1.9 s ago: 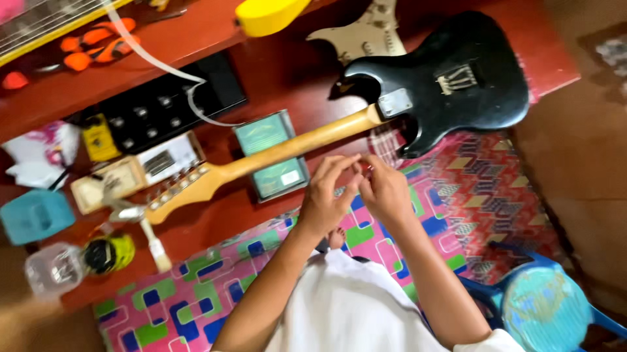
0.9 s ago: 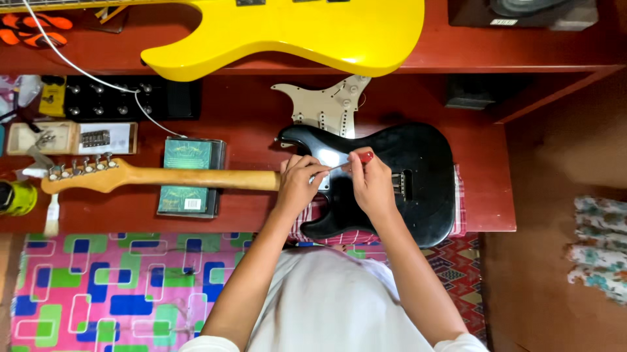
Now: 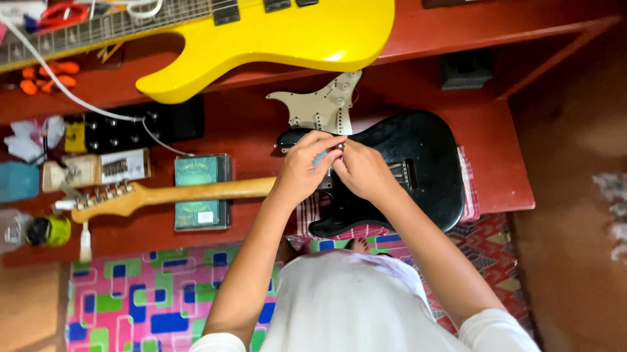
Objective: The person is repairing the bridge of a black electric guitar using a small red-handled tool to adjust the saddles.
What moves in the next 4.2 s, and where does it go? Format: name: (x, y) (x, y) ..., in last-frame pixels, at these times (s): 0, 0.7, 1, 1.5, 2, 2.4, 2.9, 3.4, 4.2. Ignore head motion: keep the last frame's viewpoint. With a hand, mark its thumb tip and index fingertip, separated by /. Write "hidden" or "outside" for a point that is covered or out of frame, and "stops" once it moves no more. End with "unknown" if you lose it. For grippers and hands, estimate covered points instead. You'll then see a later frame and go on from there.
red-handled screwdriver: (339, 148) (328, 148) (322, 149) (329, 146) (327, 154) (328, 154) (328, 148) stops
left hand: (338, 152)/(346, 139) (335, 151)/(326, 143) (330, 150)/(325, 142) (332, 152)/(326, 143) (340, 158)/(333, 143) (336, 158)/(328, 138) (334, 155)/(334, 138) stops
right hand: (336, 155)/(339, 159) (331, 152)/(328, 145) (326, 161)/(334, 138) (330, 155)/(333, 141) (328, 158)/(332, 143) (329, 160)/(327, 148) (331, 154)/(331, 145) (326, 155)/(333, 150) (329, 162)/(338, 128)

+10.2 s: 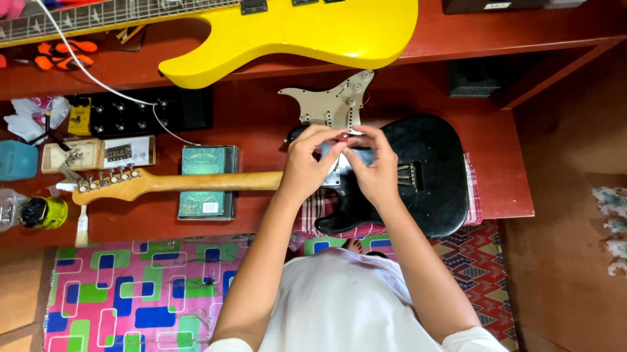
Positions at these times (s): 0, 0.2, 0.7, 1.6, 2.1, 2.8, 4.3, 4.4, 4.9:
red-handled screwdriver: (343, 138) (347, 141) (354, 139) (344, 136) (349, 139) (341, 143) (356, 140) (366, 140) (398, 138)
left hand: (344, 145)/(345, 130) (355, 141)/(344, 135) (364, 145)/(361, 132) (355, 144)/(351, 128) (349, 141)/(351, 130) (352, 143)/(343, 120) (334, 168)/(339, 158) (337, 171)/(343, 164) (347, 164)/(345, 164)
right hand: (343, 150)/(349, 131) (342, 155)/(348, 140) (353, 147)/(354, 139) (345, 145)/(345, 136) (350, 150)/(354, 119) (340, 151)/(341, 131) (356, 146)/(352, 133) (365, 147)/(362, 138) (396, 145)/(382, 140)

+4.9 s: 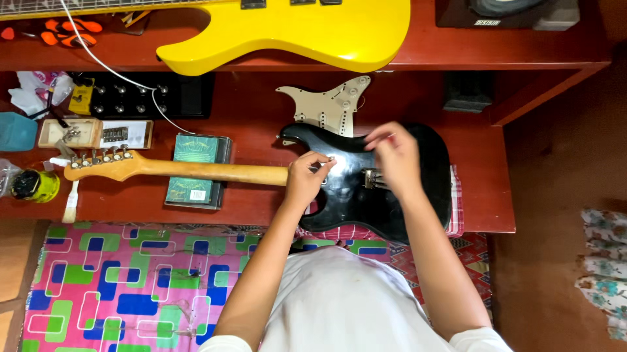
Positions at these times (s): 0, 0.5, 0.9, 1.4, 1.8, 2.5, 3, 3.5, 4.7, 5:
red-handled screwdriver: (382, 140) (341, 182) (225, 190) (29, 199) outside outside outside (103, 267) (307, 156) (309, 161)
small metal screw: (331, 160) (324, 162) (207, 170) (3, 181) outside hidden hidden hidden hidden hidden
left hand: (333, 163)/(331, 162) (323, 167)/(326, 164) (205, 175)/(208, 169) outside/(5, 183) outside outside outside (113, 242)/(116, 239) (302, 182)/(303, 179) (300, 183)/(303, 179)
right hand: (380, 147)/(367, 141) (325, 174)/(327, 171) (210, 180)/(210, 180) (14, 194)/(21, 195) outside outside outside (97, 254)/(110, 251) (301, 158)/(305, 161) (307, 163)/(308, 167)

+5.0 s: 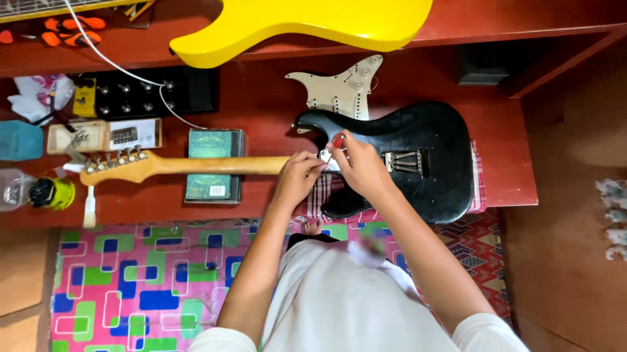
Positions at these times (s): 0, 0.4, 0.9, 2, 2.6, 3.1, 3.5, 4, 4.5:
red-handled screwdriver: (337, 145) (339, 143) (335, 144) (320, 146) (330, 145) (326, 143) (319, 142) (319, 143) (327, 149)
left hand: (323, 168)/(326, 164) (323, 169)/(323, 165) (322, 169)/(322, 166) (332, 145)/(319, 145) (338, 149)/(328, 140) (336, 144)/(323, 140) (324, 144)/(313, 141) (326, 147)/(315, 140) (335, 152)/(319, 148)
right hand: (335, 147)/(336, 151) (336, 146)/(337, 152) (332, 151)/(334, 152) (324, 150)/(326, 140) (327, 153)/(336, 138) (322, 149)/(329, 138) (321, 154)/(320, 148) (316, 157)/(318, 144) (326, 159)/(326, 150)

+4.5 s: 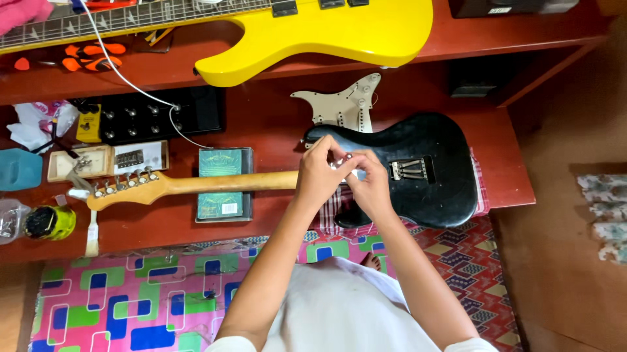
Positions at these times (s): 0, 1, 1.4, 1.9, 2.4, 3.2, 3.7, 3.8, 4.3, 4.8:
left hand: (357, 161)/(341, 157) (350, 158)/(351, 144) (354, 160)/(352, 144) (354, 153)/(358, 142) (352, 160)/(348, 149) (353, 165)/(344, 152) (352, 162)/(354, 152) (353, 164)/(347, 154) (352, 163)/(345, 151) (347, 162)/(348, 141)
right hand: (344, 169)/(344, 160) (349, 163)/(354, 144) (351, 165)/(353, 144) (351, 162)/(356, 144) (343, 169)/(347, 155) (344, 168)/(344, 157) (347, 166)/(349, 152) (345, 171)/(353, 145) (343, 168)/(347, 155) (343, 169)/(344, 154)

